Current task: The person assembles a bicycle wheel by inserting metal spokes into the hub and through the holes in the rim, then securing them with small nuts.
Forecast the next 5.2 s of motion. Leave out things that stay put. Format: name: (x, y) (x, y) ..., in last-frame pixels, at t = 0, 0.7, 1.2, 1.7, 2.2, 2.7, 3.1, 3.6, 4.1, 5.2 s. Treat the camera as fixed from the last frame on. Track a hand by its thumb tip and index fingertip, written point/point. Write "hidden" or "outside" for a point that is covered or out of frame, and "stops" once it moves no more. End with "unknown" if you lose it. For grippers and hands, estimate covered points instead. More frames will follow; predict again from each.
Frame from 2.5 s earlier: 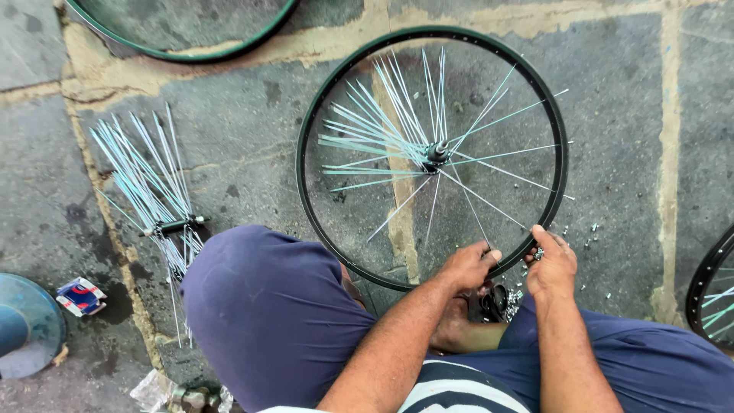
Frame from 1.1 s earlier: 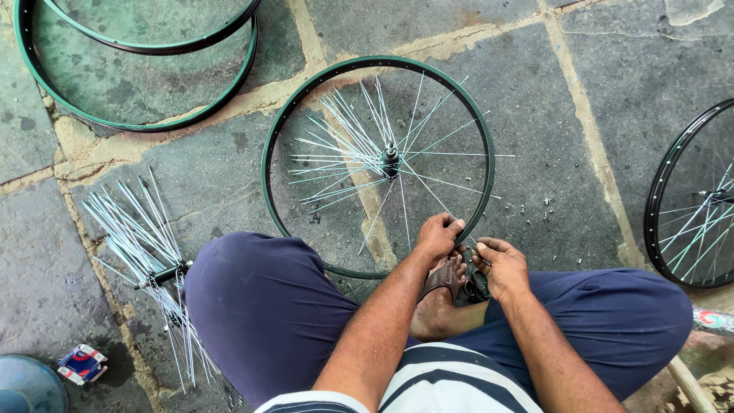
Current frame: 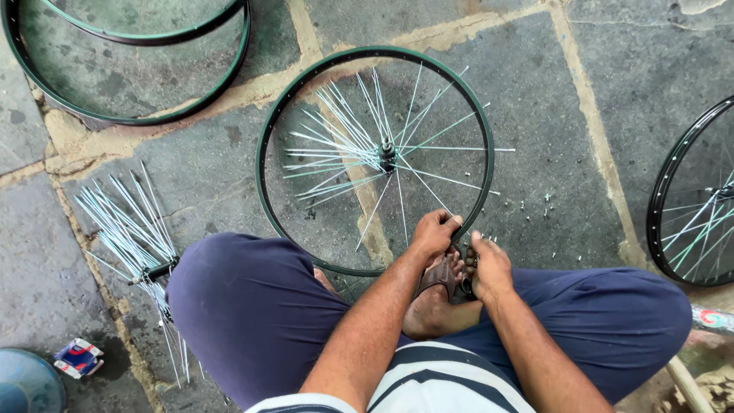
dark green bicycle wheel with hub and loose spokes: (376, 161) (374, 161) (374, 168) (372, 171) (365, 169) (363, 168) (362, 168) (305, 174) (307, 194) (309, 193)
left hand: (461, 216)/(457, 225) (459, 215)/(455, 225) (452, 222)/(449, 225) (342, 178)/(344, 171) (344, 183)/(346, 173) (376, 193)/(370, 193) (344, 158)/(341, 157) (270, 166)/(265, 163) (274, 244)/(274, 247) (393, 228)/(388, 230)
right hand: (478, 230)/(475, 245) (475, 228)/(472, 239) (463, 219)/(463, 227) (453, 219)/(459, 225) (447, 219)/(454, 226) (445, 219)/(452, 226) (445, 217)/(450, 223) (398, 210)/(405, 217) (399, 204)/(406, 212) (454, 228)/(454, 224)

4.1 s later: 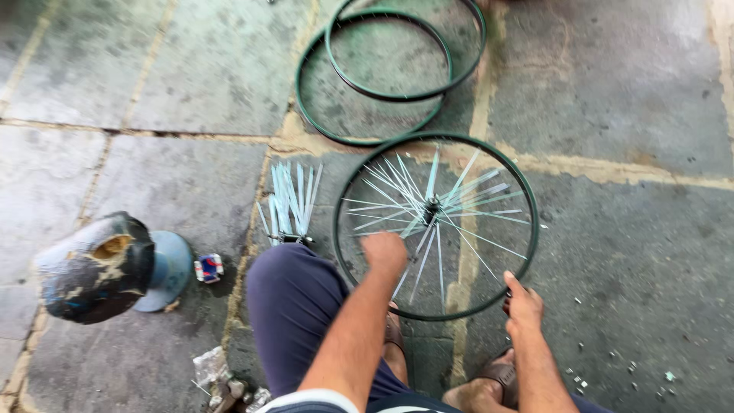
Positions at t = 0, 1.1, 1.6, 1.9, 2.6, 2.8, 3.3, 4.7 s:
dark green bicycle wheel with hub and loose spokes: (436, 225) (437, 227) (447, 218) (442, 218) (444, 219) (442, 217) (444, 226) (454, 221)
handful of small metal spoke nuts: hidden (546, 328) (546, 344) (534, 333) (558, 335) hidden hidden hidden
left hand: (393, 245)/(390, 248) (492, 293)/(486, 293) (512, 281)/(509, 288) (509, 283)/(505, 292) (512, 286)/(508, 292) (509, 282)/(504, 288) (505, 294)/(498, 295) (524, 290)/(519, 293)
right hand: (508, 275)/(511, 286) (550, 317)/(552, 313) (544, 322)/(543, 319) (535, 321)/(536, 315) (553, 315)/(556, 313) (544, 314)/(551, 312) (535, 314)/(538, 309) (560, 314)/(560, 308)

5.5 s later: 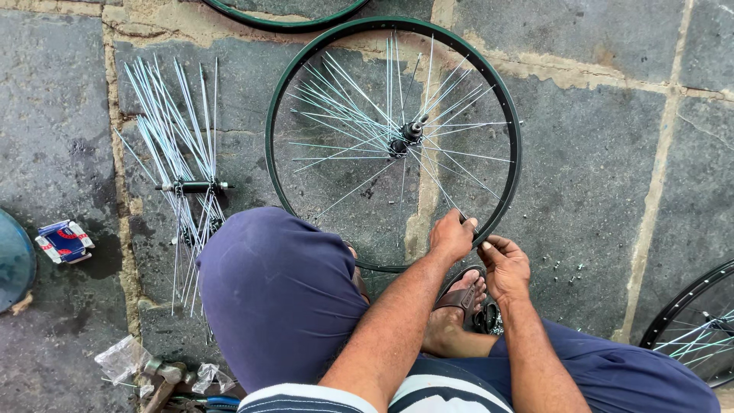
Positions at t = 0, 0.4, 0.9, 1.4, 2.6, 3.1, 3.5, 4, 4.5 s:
right hand: (487, 245)/(491, 239) (481, 245)/(492, 242) (482, 243)/(491, 240) (482, 237)/(481, 230) (484, 234)/(481, 227) (489, 229)/(487, 224) (487, 225)/(485, 226) (483, 225)/(477, 223) (480, 224)/(474, 222)

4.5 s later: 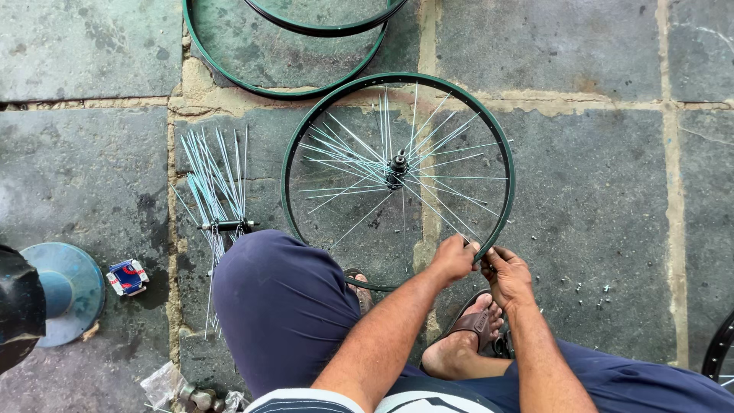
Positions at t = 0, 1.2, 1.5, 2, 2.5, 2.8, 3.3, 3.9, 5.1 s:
handful of small metal spoke nuts: hidden (489, 265) (497, 258) (496, 284) hidden hidden hidden hidden hidden
left hand: (478, 244)/(469, 250) (452, 236)/(444, 233) (441, 263)/(440, 265) (470, 242)/(457, 242) (469, 242)/(457, 241) (472, 244)/(459, 244) (475, 245)/(463, 248) (480, 244)/(472, 253) (476, 251)/(469, 258)
right hand: (489, 249)/(484, 249) (484, 250)/(482, 249) (492, 241)/(493, 239) (494, 268)/(492, 263) (487, 266)/(489, 258) (487, 269)/(489, 261) (478, 260)/(476, 253) (480, 253)/(481, 245) (479, 263)/(479, 253)

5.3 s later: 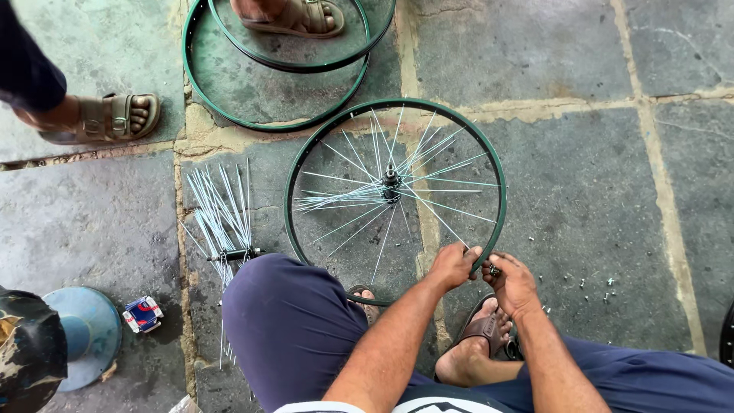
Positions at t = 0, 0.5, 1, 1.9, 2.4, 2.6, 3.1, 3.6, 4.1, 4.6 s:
left hand: (479, 251)/(471, 263) (476, 246)/(476, 253) (475, 250)/(466, 265) (435, 238)/(420, 233) (440, 245)/(438, 235) (400, 239)/(399, 236) (428, 266)/(425, 262) (371, 197)/(362, 188) (376, 212)/(375, 213) (376, 223)/(363, 199)
right hand: (496, 259)/(491, 256) (483, 262)/(483, 256) (486, 261)/(484, 256) (489, 246)/(491, 255) (487, 245)/(488, 253) (487, 246)/(489, 253) (480, 247)/(482, 256) (473, 250)/(475, 257) stops

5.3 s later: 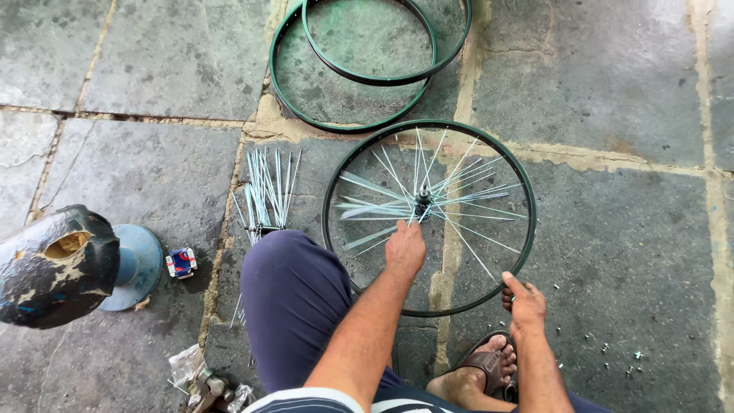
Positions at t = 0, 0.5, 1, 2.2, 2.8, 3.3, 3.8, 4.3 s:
dark green bicycle wheel with hub and loose spokes: (429, 218) (432, 237) (429, 234) (456, 233) (460, 235) (460, 243) (448, 237) (450, 234)
left hand: (414, 234)/(414, 231) (418, 262)/(413, 259) (467, 265)/(461, 264) (527, 301)/(520, 305) (533, 304)/(526, 311) (534, 317)/(529, 318) (515, 297)/(507, 306) (521, 292)/(514, 303)
right hand: (506, 275)/(509, 283) (521, 270)/(525, 281) (517, 266)/(522, 275) (553, 331)/(555, 326) (544, 333)/(550, 326) (535, 322)/(543, 314) (519, 302)/(525, 294) (527, 303)/(525, 292)

